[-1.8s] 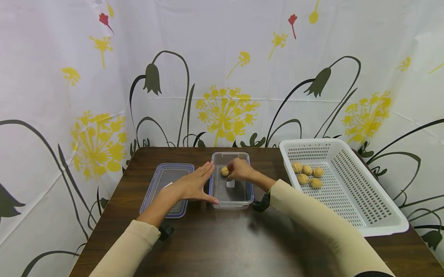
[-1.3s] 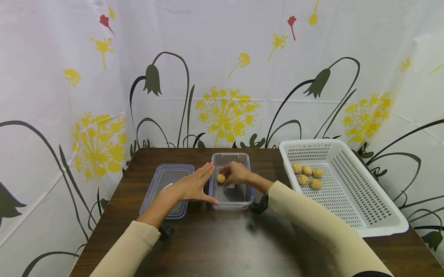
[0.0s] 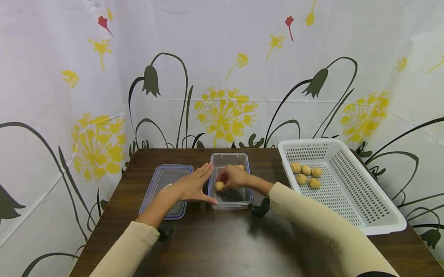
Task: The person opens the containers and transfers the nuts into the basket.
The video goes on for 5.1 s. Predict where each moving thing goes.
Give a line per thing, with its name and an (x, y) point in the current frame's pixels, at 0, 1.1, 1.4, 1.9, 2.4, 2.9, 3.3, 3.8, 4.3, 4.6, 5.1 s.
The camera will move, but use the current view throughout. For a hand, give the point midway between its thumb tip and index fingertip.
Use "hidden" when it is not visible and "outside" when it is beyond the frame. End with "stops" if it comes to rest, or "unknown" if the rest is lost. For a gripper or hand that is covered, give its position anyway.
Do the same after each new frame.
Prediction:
walnut: (219, 185) (231, 178) (240, 176) (263, 168) (291, 159) (307, 169) (309, 172) stops
right hand: (212, 186) (223, 178) (231, 176) (254, 169) (281, 160) (298, 168) (299, 172) (299, 172) (290, 159) (276, 154) (245, 164)

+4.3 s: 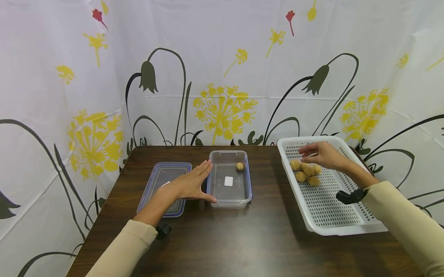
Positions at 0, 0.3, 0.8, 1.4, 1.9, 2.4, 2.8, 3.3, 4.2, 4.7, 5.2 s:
walnut: (240, 166) (240, 166) (240, 166) hidden hidden (234, 163) (226, 163) (222, 166) (216, 181) (217, 182) (221, 177)
right hand: (289, 157) (276, 152) (244, 162) (225, 169) (222, 170) (222, 166) (218, 165) (214, 166) (208, 182) (208, 183) (212, 178)

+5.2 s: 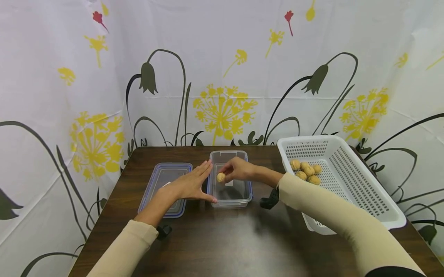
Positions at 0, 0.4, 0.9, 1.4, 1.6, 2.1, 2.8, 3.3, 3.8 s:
walnut: (221, 177) (224, 176) (234, 172) (255, 165) (264, 163) (285, 156) (307, 152) (310, 158) (311, 161)
right hand: (212, 178) (216, 177) (226, 173) (246, 167) (254, 165) (275, 158) (298, 153) (300, 158) (300, 161)

